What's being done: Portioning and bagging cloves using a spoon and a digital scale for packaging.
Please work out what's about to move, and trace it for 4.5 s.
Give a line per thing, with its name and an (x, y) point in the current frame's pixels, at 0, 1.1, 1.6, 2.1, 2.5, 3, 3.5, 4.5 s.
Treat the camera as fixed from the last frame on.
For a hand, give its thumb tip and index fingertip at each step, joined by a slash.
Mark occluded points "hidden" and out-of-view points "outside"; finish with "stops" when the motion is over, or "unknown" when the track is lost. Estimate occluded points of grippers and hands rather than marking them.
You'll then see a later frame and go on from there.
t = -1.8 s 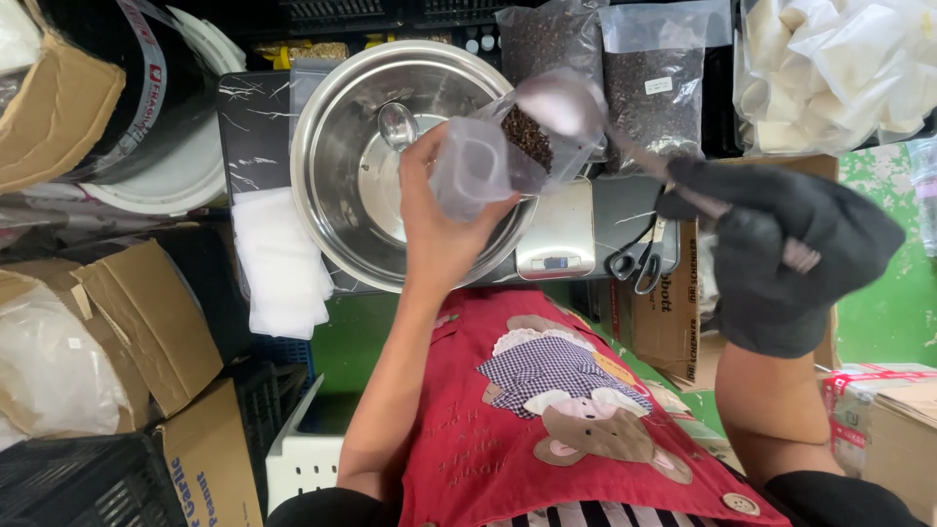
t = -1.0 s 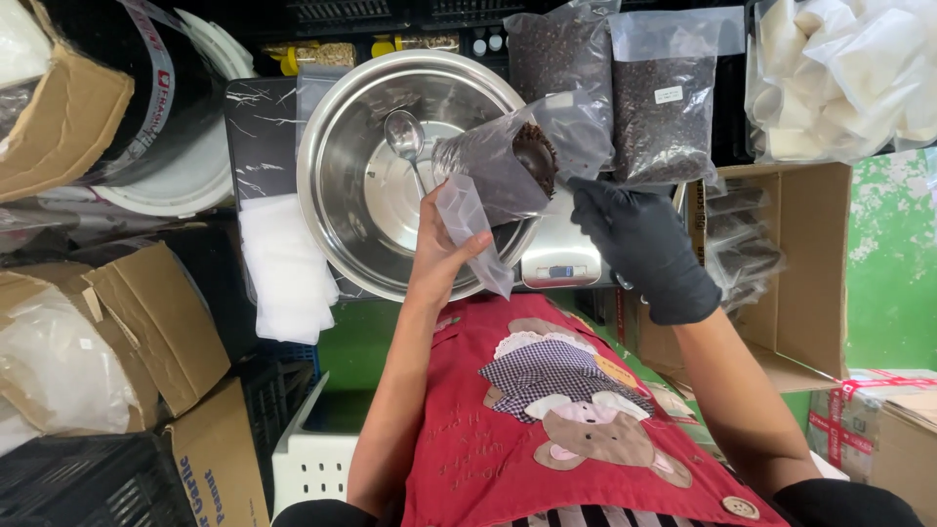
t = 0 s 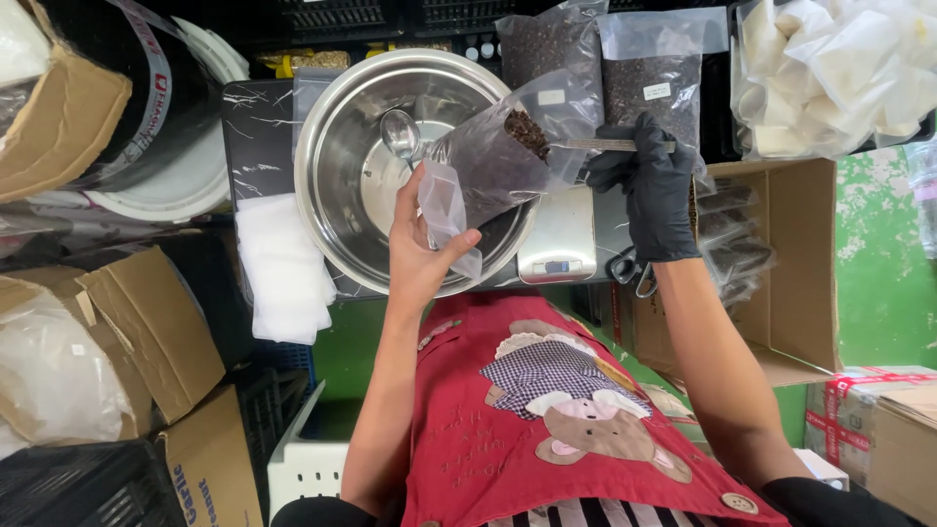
long metal spoon: (583, 145) (604, 118) (514, 178) (579, 269) (504, 303) (609, 224) (647, 151) (561, 156)
frosted zip pouch: (447, 217) (484, 166) (467, 164) (417, 191) (436, 167) (407, 172) (433, 180) (452, 209)
left hand: (480, 235)/(424, 167) (516, 194)/(464, 115) (494, 185)/(439, 121) (427, 225)/(401, 93) (394, 194)/(420, 40) (331, 219)/(414, 29) (406, 188)/(453, 91) (471, 216)/(433, 160)
right hand: (639, 121)/(605, 133) (677, 53)/(633, 101) (537, 195)/(536, 180) (557, 215)/(573, 237) (550, 238)/(569, 243) (703, 209)/(609, 209) (724, 141)/(671, 141) (582, 145)/(572, 146)

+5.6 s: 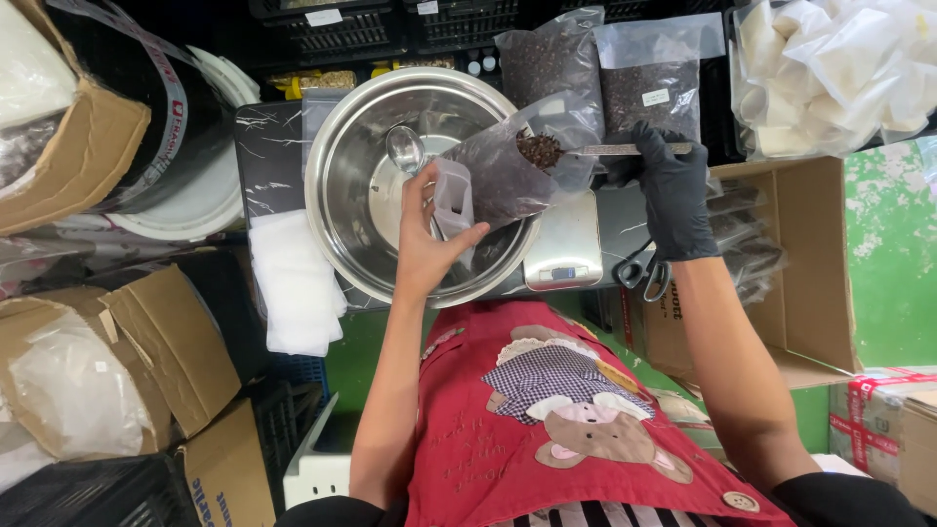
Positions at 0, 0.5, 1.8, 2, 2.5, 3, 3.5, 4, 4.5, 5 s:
long metal spoon: (597, 149) (657, 122) (563, 157) (550, 160) (593, 149) (644, 132) (599, 145) (615, 143) (552, 171) (612, 146)
frosted zip pouch: (454, 205) (472, 178) (466, 210) (468, 209) (465, 198) (469, 181) (504, 171) (461, 193) (469, 212) (464, 198)
left hand: (490, 229)/(435, 164) (503, 205)/(461, 138) (501, 226)/(452, 168) (504, 226)/(455, 167) (500, 225)/(449, 164) (507, 208)/(451, 141) (527, 203)/(479, 131) (500, 213)/(443, 150) (503, 231)/(460, 168) (499, 226)/(448, 162)
right hand: (633, 125)/(631, 141) (723, 79)/(702, 104) (576, 107)/(562, 154) (567, 121)/(547, 146) (633, 121)/(608, 137) (715, 97)/(679, 124) (642, 90)/(609, 136) (620, 119)/(619, 142) (564, 144)/(551, 162) (657, 109)/(641, 133)

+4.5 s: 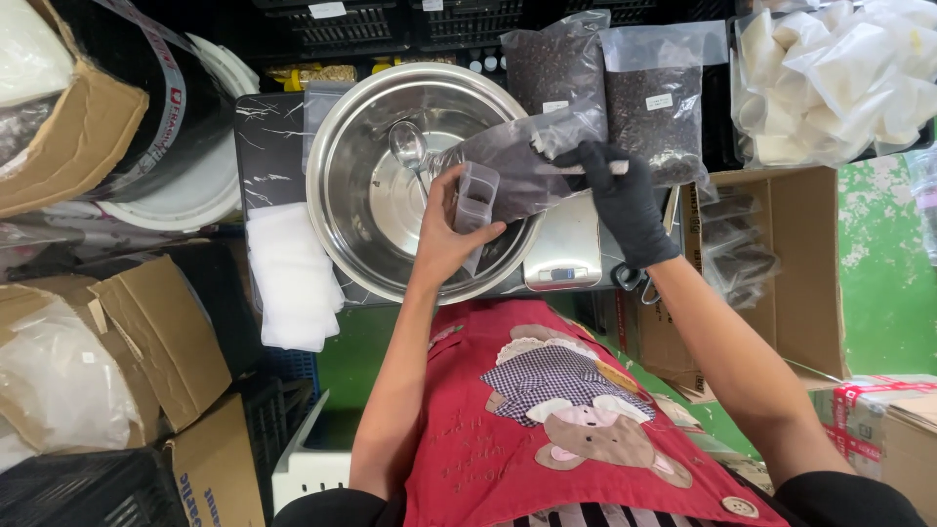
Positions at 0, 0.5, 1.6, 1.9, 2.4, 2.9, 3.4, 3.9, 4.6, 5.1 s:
long metal spoon: (559, 170) (619, 147) (561, 169) (586, 163) (572, 210) (605, 305) (518, 360) (692, 343) (763, 292) (771, 264)
frosted zip pouch: (474, 208) (470, 194) (509, 167) (481, 171) (486, 183) (472, 206) (530, 190) (657, 252) (592, 242) (591, 239)
left hand: (508, 228)/(466, 164) (504, 223)/(455, 157) (536, 197)/(487, 126) (514, 199)/(456, 132) (522, 213)/(465, 134) (418, 221)/(542, 97) (481, 228)/(621, 82) (660, 301)/(679, 203) (577, 285)/(586, 203) (603, 291)/(595, 206)
right hand: (572, 143)/(558, 161) (664, 111)/(647, 135) (565, 154)/(562, 167) (608, 176)/(603, 182) (598, 243)/(595, 215) (652, 248)/(648, 260) (580, 279)/(564, 290) (799, 292)/(708, 273) (850, 263)/(757, 261) (833, 241)/(789, 261)

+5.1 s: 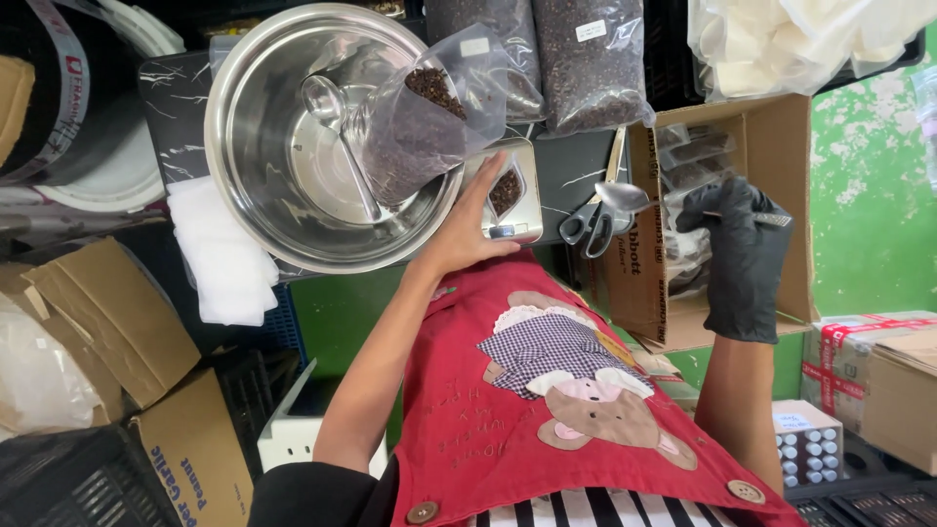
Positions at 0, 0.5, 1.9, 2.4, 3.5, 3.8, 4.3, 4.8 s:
long metal spoon: (674, 208) (679, 153) (645, 206) (656, 210) (661, 207) (648, 195) (655, 205) (655, 183)
frosted zip pouch: (504, 192) (502, 191) (499, 190) (499, 192) (505, 193) (506, 191) (505, 191) (563, 233)
left hand: (519, 247)/(502, 155) (522, 239)/(498, 140) (487, 236)/(483, 171) (515, 206)/(499, 170) (508, 236)/(478, 180) (488, 260)/(461, 213) (536, 226)/(492, 164) (594, 255)/(575, 214)
right hand: (733, 177)/(694, 203) (728, 154)/(683, 152) (664, 178)/(643, 184) (680, 187)/(664, 194) (685, 182)/(669, 194) (669, 172)/(651, 180) (673, 178)/(648, 189) (598, 214)/(612, 175)

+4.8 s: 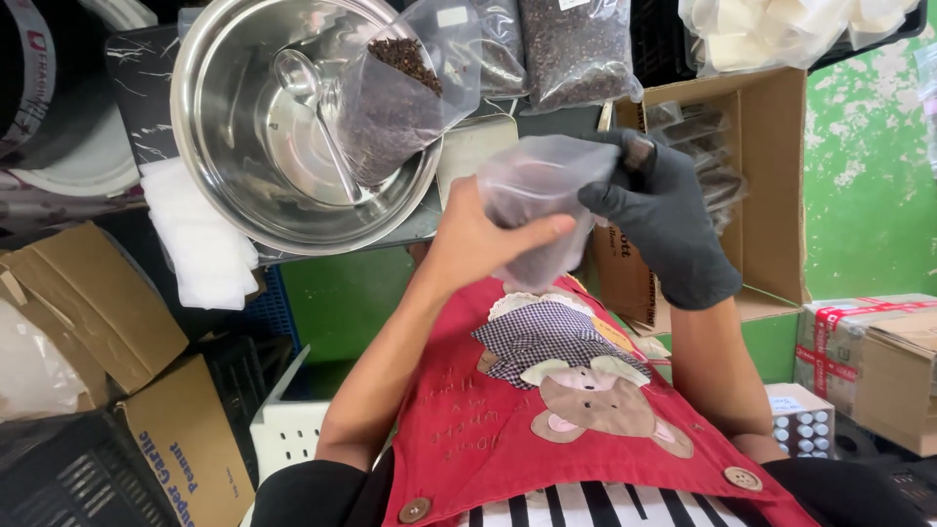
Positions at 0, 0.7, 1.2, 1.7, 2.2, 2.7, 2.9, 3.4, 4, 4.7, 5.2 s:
long metal spoon: (632, 151) (632, 143) (840, 169) (756, 146) (679, 125) (607, 106) (619, 117) (510, 161) (527, 150) (522, 167) (511, 125)
frosted zip pouch: (539, 205) (506, 182) (714, 138) hidden hidden hidden hidden hidden hidden hidden hidden
frosted zip pouch: hidden hidden hidden hidden (203, 220) (190, 215) (157, 212) (397, 177) (447, 252) (370, 141) (366, 59)
left hand: (567, 226)/(549, 184) (474, 153)/(475, 137) (361, 96)/(404, 77) (117, 254)/(100, 272) (172, 248)/(174, 256) (154, 235)/(160, 240) (114, 237)/(118, 237) (316, 197)/(318, 187) (399, 282)/(395, 285) (399, 211)/(388, 232) (367, 147)/(349, 139)
right hand: (574, 184)/(589, 143) (524, 148)/(564, 153) (769, 128)/(796, 106) (890, 213)/(856, 206) (688, 67)/(662, 83) (551, 81)/(544, 97) (562, 89)/(561, 110) (412, 149)/(430, 136) (423, 216)/(427, 199) (410, 214)/(442, 211) (423, 146)/(441, 177)

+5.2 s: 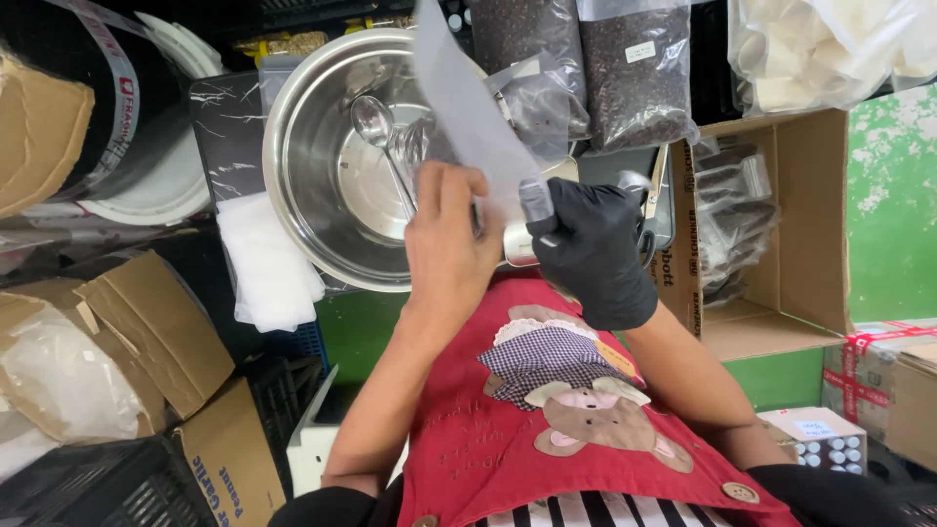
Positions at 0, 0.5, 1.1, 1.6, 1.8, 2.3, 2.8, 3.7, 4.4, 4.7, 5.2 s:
long metal spoon: (627, 187) (599, 197) (592, 247) (578, 264) (579, 263) (560, 282) (591, 264) (660, 114) (549, 133) (546, 131) (573, 95)
frosted zip pouch: (476, 120) (471, 133) (480, 182) (476, 194) (476, 194) (462, 202) (481, 272) (440, 264) (424, 222) (428, 219) (411, 206)
left hand: (485, 204)/(481, 203) (522, 231)/(489, 161) (395, 168)/(377, 161) (390, 167)/(375, 162) (396, 168)/(386, 177) (384, 165)/(361, 163) (325, 226)/(361, 170) (418, 269)/(457, 190) (419, 199)/(410, 167) (415, 189)/(421, 163) (435, 205)/(393, 144)
right hand: (537, 204)/(553, 233) (530, 179)/(536, 190) (521, 201)/(509, 241) (500, 229)/(492, 228) (517, 229)/(501, 233) (523, 245)/(505, 243) (537, 243)/(534, 263) (703, 75)/(655, 78) (554, 104)/(557, 137) (556, 103)/(539, 122) (595, 62)/(583, 85)

